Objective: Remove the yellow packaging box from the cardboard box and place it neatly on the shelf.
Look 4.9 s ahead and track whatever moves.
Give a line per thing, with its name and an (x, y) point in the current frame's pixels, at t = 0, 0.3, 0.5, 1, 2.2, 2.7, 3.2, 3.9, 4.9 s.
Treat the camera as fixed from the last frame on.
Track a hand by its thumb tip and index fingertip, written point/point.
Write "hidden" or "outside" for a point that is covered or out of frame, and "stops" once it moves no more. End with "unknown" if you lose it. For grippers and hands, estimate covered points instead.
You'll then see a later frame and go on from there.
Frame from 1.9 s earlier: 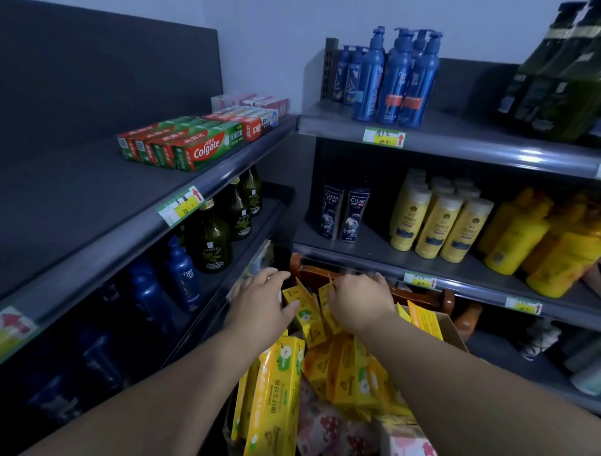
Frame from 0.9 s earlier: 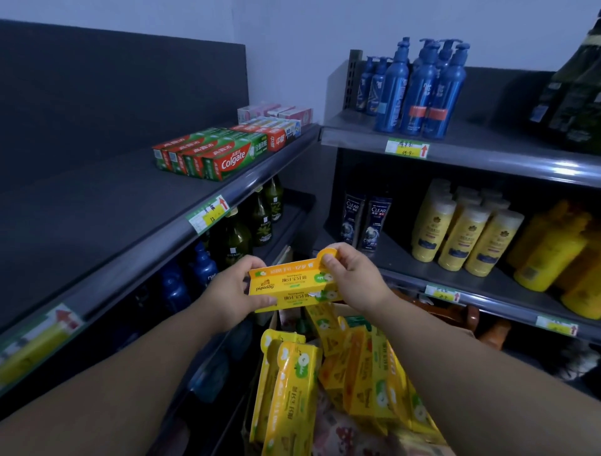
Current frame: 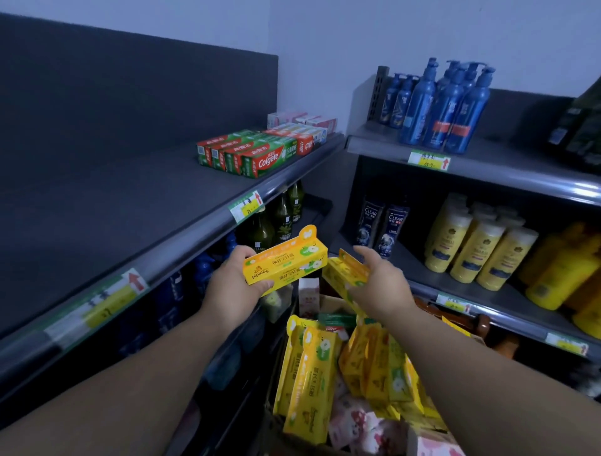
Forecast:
yellow toothpaste box: (285, 261) (281, 265) (270, 303) outside hidden hidden hidden hidden hidden
yellow toothpaste box: (347, 276) (357, 284) (376, 325) outside hidden hidden hidden hidden hidden
left hand: (270, 282)/(259, 262) (265, 289)/(251, 260) (250, 340)/(230, 305) unknown
right hand: (351, 283)/(357, 242) (361, 292)/(359, 248) (380, 332)/(375, 277) outside unknown

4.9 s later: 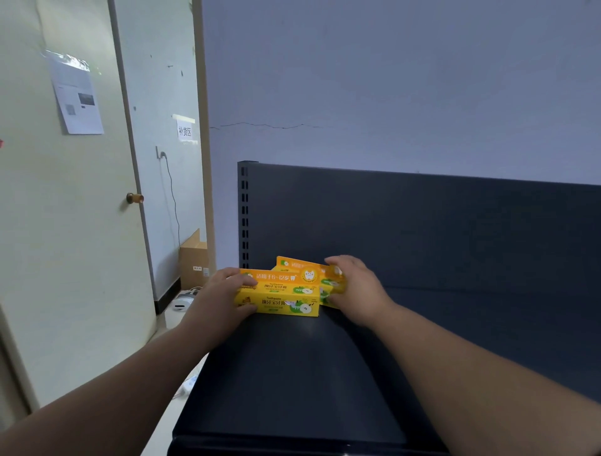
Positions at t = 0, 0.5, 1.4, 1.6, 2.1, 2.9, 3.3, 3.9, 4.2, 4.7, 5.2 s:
yellow toothpaste box: (312, 273) (307, 269) (294, 270) stops
left hand: (255, 307)/(256, 281) (263, 309)/(263, 282) (392, 296)/(383, 262) (572, 352)/(549, 299) unknown
right hand: (332, 296)/(326, 257) (336, 290)/(330, 256) (453, 314)/(449, 256) outside unknown

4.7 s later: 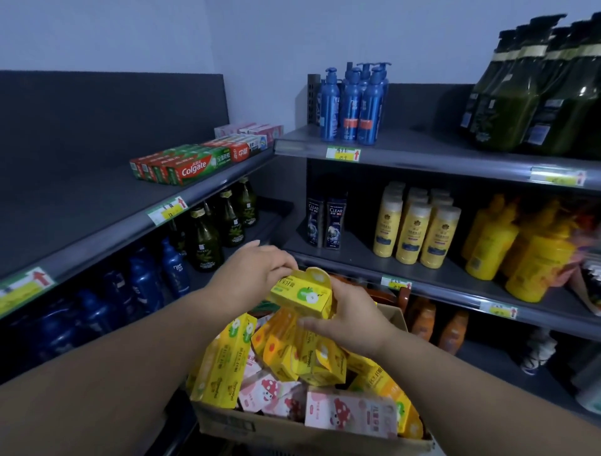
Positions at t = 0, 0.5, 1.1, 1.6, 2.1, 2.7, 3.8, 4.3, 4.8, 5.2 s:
pale yellow toothpaste box: (300, 293) (294, 287) (281, 289) (268, 269) (230, 288) (177, 311) hidden hidden hidden hidden
yellow toothpaste box: (322, 355) (322, 355) (317, 344) (314, 302) (287, 326) (251, 309) hidden hidden hidden hidden
left hand: (290, 263)/(297, 266) (282, 305)/(284, 264) (269, 307)/(262, 270) (257, 291)/(245, 254) (222, 315)/(207, 282) (170, 345)/(150, 309) unknown
right hand: (294, 322)/(298, 279) (308, 308)/(313, 276) (324, 344)/(334, 330) (346, 281)/(328, 268) (324, 312)/(304, 317) (268, 327)/(270, 293) unknown

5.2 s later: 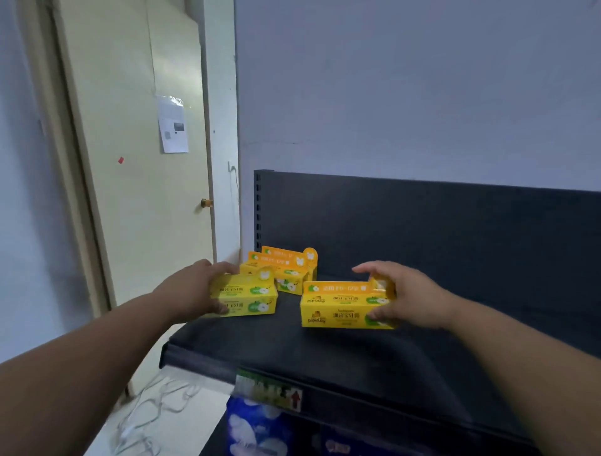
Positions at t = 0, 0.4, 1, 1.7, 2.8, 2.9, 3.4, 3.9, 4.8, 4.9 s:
pale yellow toothpaste box: (242, 293) (259, 284) (271, 273) stops
yellow toothpaste box: (347, 306) (297, 310) (253, 293) (269, 291) stops
left hand: (228, 308)/(238, 270) (243, 294)/(256, 259) (241, 260)/(243, 250) (466, 342)/(441, 284) unknown
right hand: (368, 317)/(352, 269) (322, 323)/(310, 278) (269, 312)/(298, 258) (480, 372)/(530, 309) unknown

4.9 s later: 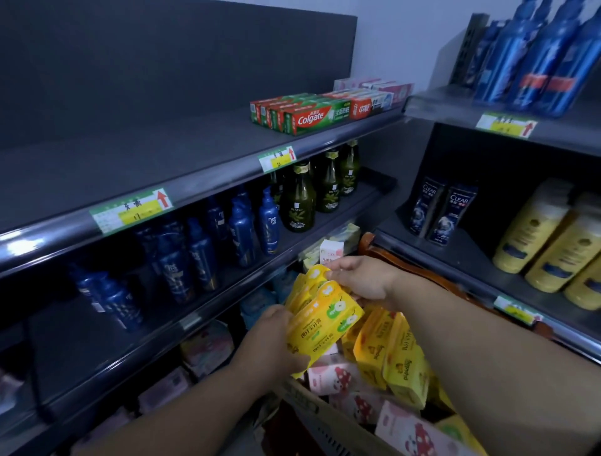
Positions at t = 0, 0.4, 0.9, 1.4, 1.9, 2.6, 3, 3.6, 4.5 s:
yellow toothpaste box: (323, 322) (297, 291) (5, 277) hidden hidden hidden hidden hidden hidden
yellow toothpaste box: (306, 290) (286, 260) outside hidden hidden hidden hidden hidden hidden
left hand: (311, 355)/(296, 321) (277, 318)/(257, 273) outside unknown
right hand: (325, 271)/(321, 270) (321, 241)/(315, 245) (128, 168)/(119, 174) unknown

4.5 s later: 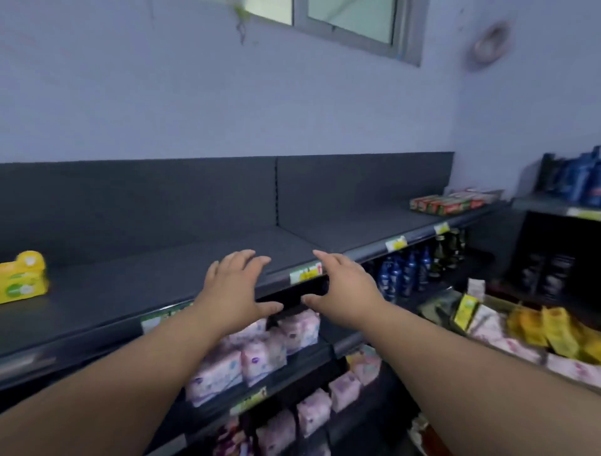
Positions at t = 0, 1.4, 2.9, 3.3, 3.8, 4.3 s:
yellow toothpaste box: (466, 312) (466, 312) (509, 309) (506, 312) (477, 278) (391, 272)
yellow toothpaste box: hidden (591, 316) (554, 293) (554, 298) (524, 263) (453, 258)
left hand: (285, 302)/(270, 250) (520, 319)/(509, 291) (511, 314)/(508, 286) (504, 321)/(511, 280) (484, 287)/(484, 279) (410, 289)/(410, 276)
right hand: (300, 293)/(315, 244) (563, 337)/(595, 318) (575, 302)/(564, 305) (581, 312)/(571, 316) (545, 269)/(540, 278) (467, 253)/(460, 256)

